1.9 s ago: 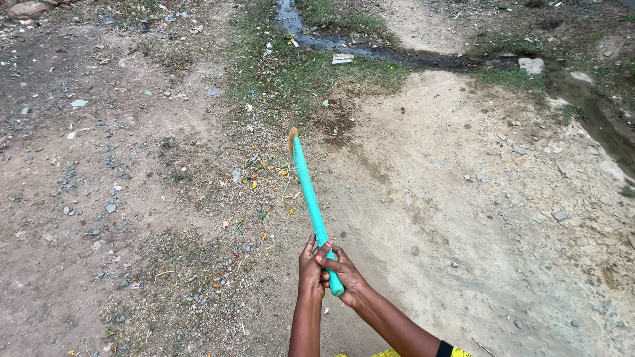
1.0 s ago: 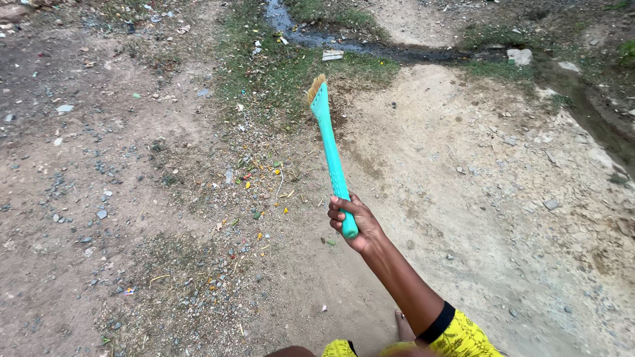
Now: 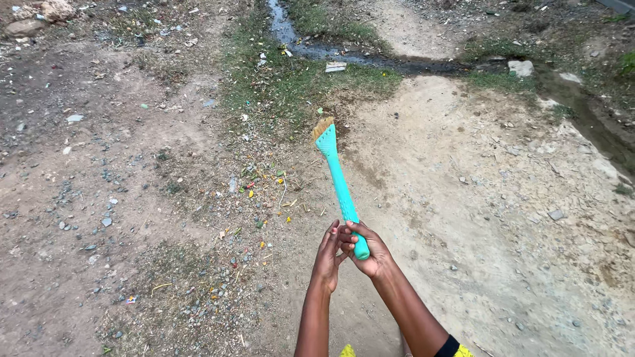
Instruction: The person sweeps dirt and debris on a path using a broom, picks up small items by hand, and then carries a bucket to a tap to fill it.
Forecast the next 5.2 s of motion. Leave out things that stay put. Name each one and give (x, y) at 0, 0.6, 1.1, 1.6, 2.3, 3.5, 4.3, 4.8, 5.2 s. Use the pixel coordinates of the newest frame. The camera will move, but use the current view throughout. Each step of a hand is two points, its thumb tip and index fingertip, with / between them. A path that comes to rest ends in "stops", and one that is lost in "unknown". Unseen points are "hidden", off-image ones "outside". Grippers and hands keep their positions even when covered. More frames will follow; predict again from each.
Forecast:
turquoise hand broom with straw bristles: (340, 186) (347, 221) (347, 230) (409, 252) (351, 277) (379, 249) (356, 216) (356, 206) (359, 203)
left hand: (333, 229)/(338, 221) (344, 242)/(351, 239) (346, 252)/(340, 248) (317, 265)/(312, 264) (309, 268)/(308, 266) (294, 220)/(294, 215) (300, 217)/(300, 213) (298, 204)/(298, 199) (302, 200)/(302, 195)
right hand: (351, 223)/(352, 224) (355, 248)/(352, 252) (350, 257)/(350, 261) (399, 277)/(402, 278) (357, 309)/(364, 296) (364, 270)/(372, 270) (354, 264)/(361, 245) (355, 251)/(357, 238) (357, 252)/(358, 239)

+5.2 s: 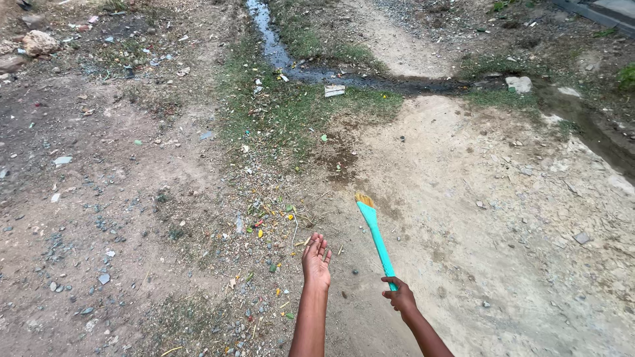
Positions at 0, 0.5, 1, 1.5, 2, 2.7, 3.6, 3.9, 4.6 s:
turquoise hand broom with straw bristles: (378, 238) (380, 238) (371, 241) (367, 249) (367, 255) (358, 259) (375, 348) (374, 305) (426, 334)
left hand: (317, 240)/(316, 233) (313, 238)/(314, 232) (299, 235)/(309, 238) (301, 245)/(309, 243) (302, 249)/(307, 251) (318, 256)/(323, 252) (308, 294)/(314, 291) (307, 302)/(311, 299) (302, 308)/(307, 304)
right hand: (380, 294)/(380, 278) (376, 295)/(378, 281) (372, 272)/(375, 258) (366, 283)/(369, 269) (364, 286)/(367, 273) (364, 293)/(364, 278) outside (399, 356)/(393, 333) outside

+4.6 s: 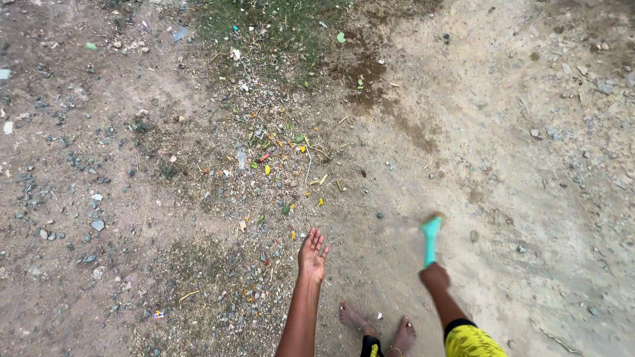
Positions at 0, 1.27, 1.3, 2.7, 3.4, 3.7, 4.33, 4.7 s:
turquoise hand broom with straw bristles: (431, 244) (400, 217) (389, 214) (421, 182) (383, 186) (424, 167) (366, 165) (396, 148)
left hand: (309, 230)/(313, 224) (312, 218)/(314, 215) (313, 217)/(316, 214) (356, 183)/(355, 181) (357, 180)/(357, 178) (359, 170)/(359, 170) (340, 153)/(341, 153) (339, 148)/(342, 148)
right hand: (422, 269)/(428, 265) (394, 250)/(404, 244) (388, 249)/(399, 241) (435, 228)/(441, 206) (395, 229)/(401, 208) (433, 214)/(442, 194) (365, 200)/(376, 184) (407, 195)/(417, 178)

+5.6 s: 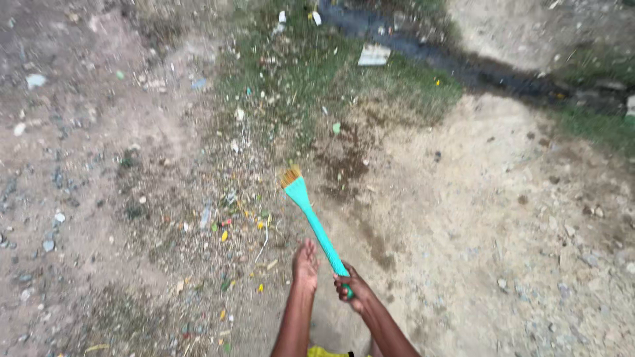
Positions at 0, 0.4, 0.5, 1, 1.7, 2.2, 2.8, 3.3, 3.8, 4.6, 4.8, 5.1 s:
turquoise hand broom with straw bristles: (317, 228) (421, 227) (425, 214) (402, 175) (441, 161) (456, 149) (438, 138) (426, 144) (428, 144) (423, 140) stops
left hand: (307, 241)/(310, 238) (425, 233)/(419, 227) (433, 228)/(426, 223) (447, 222)/(437, 217) (467, 207)/(452, 210) (453, 202)/(447, 198) (435, 201)/(428, 199) (426, 207)/(424, 203) (426, 208)/(422, 205) (429, 213)/(422, 210) stops
right hand: (334, 278)/(338, 260) (379, 207)/(383, 201) (387, 203)/(391, 197) (402, 201)/(397, 199) (403, 193)/(404, 194) (410, 191)/(399, 190) (413, 191)/(395, 197) (413, 193)/(396, 195) (407, 198)/(405, 190) (411, 199)/(414, 185) (403, 202)/(415, 185) (409, 199)/(414, 186)

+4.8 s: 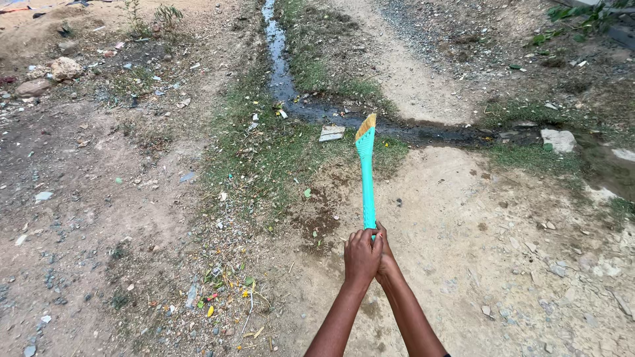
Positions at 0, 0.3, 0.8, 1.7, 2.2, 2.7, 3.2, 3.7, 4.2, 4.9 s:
turquoise hand broom with straw bristles: (367, 180) (366, 180) (365, 178) (397, 206) (401, 205) (396, 202) (365, 173) (365, 193) (454, 348) (378, 290)
left hand: (379, 234)/(376, 236) (379, 235)/(376, 238) (379, 234)/(375, 237) (298, 218)/(312, 213) (370, 210)/(373, 206) (377, 234)/(376, 226) (377, 239)/(376, 231) (387, 274)/(375, 264) (347, 296)/(341, 290) (329, 298)/(328, 293)
right hand: (368, 237)/(377, 220) (373, 233)/(377, 221) (378, 228)/(378, 220) (385, 235)/(401, 223) (394, 232)/(407, 221) (384, 235)/(403, 223) (370, 250)/(379, 222) (378, 277)/(388, 253) outside outside/(400, 337)

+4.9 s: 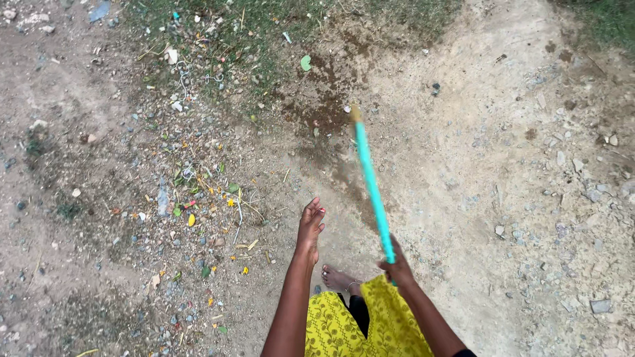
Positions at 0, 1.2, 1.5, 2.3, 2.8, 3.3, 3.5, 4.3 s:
turquoise hand broom with straw bristles: (372, 188) (423, 214) (337, 177) (346, 154) (456, 159) (354, 128) (422, 138) (335, 182)
left hand: (323, 210)/(318, 199) (318, 204)/(314, 195) (320, 199)/(318, 190) (351, 177)/(346, 171) (337, 173)/(333, 169) (335, 174)/(334, 170) (330, 177)/(328, 173) (340, 193)/(337, 184)
right hand: (377, 265)/(392, 235) (392, 234)/(410, 226) (345, 232)/(357, 205) (349, 202)/(359, 177) (428, 191)/(448, 176) (380, 186)/(386, 160) (405, 178)/(425, 162) (357, 235)/(355, 201)

